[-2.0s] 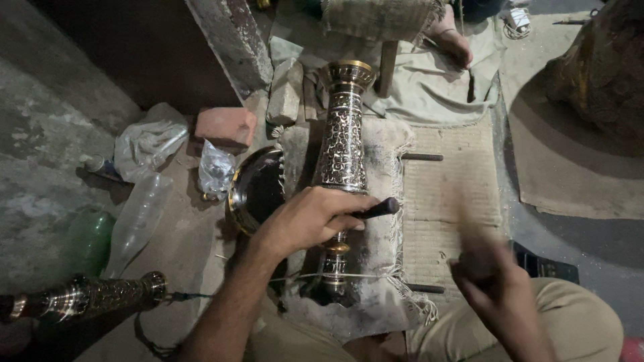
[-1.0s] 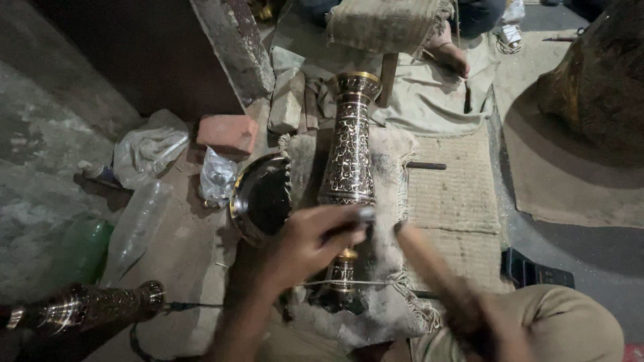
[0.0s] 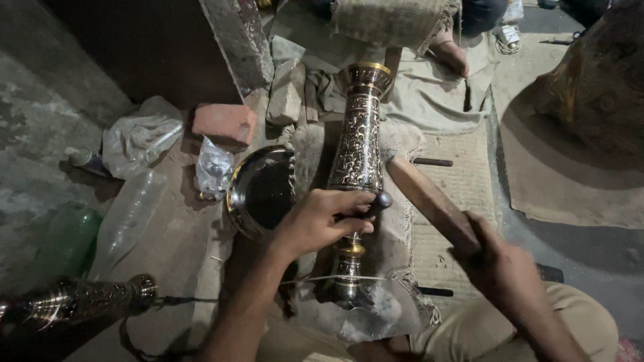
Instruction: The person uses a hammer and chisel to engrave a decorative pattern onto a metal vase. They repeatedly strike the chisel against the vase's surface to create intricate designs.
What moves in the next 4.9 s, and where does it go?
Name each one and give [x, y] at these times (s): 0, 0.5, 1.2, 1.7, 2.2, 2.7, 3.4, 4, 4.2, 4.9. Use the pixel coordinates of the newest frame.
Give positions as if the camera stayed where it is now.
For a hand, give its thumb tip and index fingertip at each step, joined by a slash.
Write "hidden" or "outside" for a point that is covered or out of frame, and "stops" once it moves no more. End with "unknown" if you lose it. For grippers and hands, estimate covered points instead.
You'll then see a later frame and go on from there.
dark metal chisel: [368, 205] [370, 205] [371, 208] [370, 209] [370, 215] [388, 211] [395, 211] [396, 213] [395, 214] [398, 221]
wooden stick mallet: [435, 208] [502, 199] [443, 216] [495, 212] [490, 232] [445, 237] [509, 224] [500, 226] [482, 240] [474, 257]
left hand: [370, 231]/[376, 197] [371, 230]/[380, 195] [369, 228]/[379, 195] [367, 228]/[379, 198] [366, 233]/[381, 204] [381, 232]/[393, 202] [386, 232]/[398, 204] [385, 233]/[398, 206] [386, 233]/[398, 206] [383, 237]/[401, 212]
right hand: [456, 253]/[468, 217] [479, 256]/[498, 219] [477, 248]/[494, 214] [480, 254]/[501, 223] [491, 273]/[501, 230] [458, 285]/[473, 248] [464, 268]/[484, 249] [467, 271]/[481, 242] [469, 271]/[484, 245] [477, 300]/[497, 266]

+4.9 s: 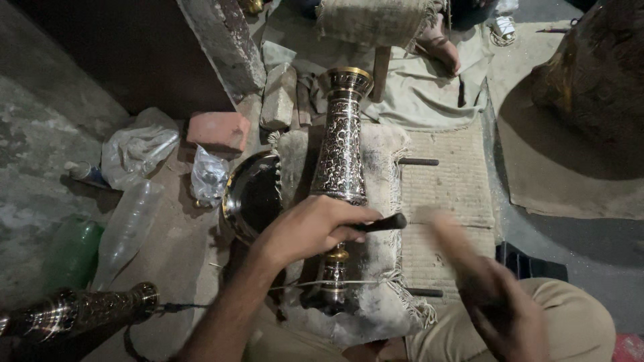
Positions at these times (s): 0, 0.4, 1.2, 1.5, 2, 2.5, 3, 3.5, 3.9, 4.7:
dark metal chisel: [377, 224] [380, 220] [325, 212] [360, 215] [362, 214] [364, 215] [356, 217] [369, 220] [358, 219] [363, 222]
wooden stick mallet: [463, 256] [446, 264] [416, 236] [413, 234] [416, 224] [484, 150] [436, 209] [449, 208] [438, 215] [475, 227]
left hand: [363, 240]/[381, 215] [364, 233]/[384, 210] [342, 231]/[339, 202] [355, 235]/[365, 204] [356, 235]/[367, 203] [355, 233]/[370, 200] [355, 232]/[370, 205] [357, 232]/[366, 218] [355, 234]/[371, 208] [354, 234]/[370, 208]
right hand: [466, 300]/[486, 265] [484, 281]/[477, 275] [415, 306]/[429, 266] [422, 284]/[438, 242] [444, 260]/[450, 221] [447, 190]/[456, 182] [466, 225]/[461, 180] [466, 231]/[462, 182] [470, 235]/[465, 191] [495, 228]/[493, 206]

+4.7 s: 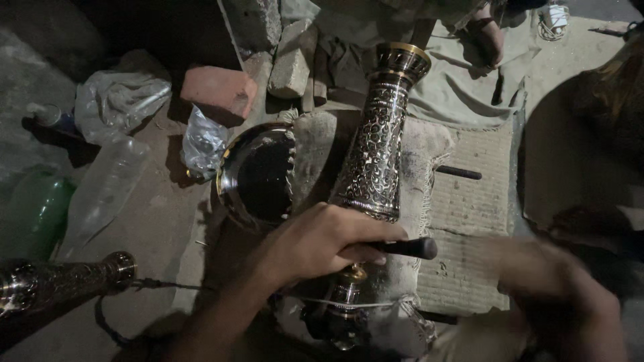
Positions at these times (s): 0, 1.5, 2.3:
dark metal chisel: [399, 247] [378, 235] [354, 238]
wooden stick mallet: [518, 263] [444, 224] [450, 254]
left hand: [384, 260]/[410, 233] [376, 256]/[389, 222] [370, 261]/[372, 226]
right hand: [545, 271]/[543, 242] [454, 284]/[478, 241] [479, 311]/[492, 265]

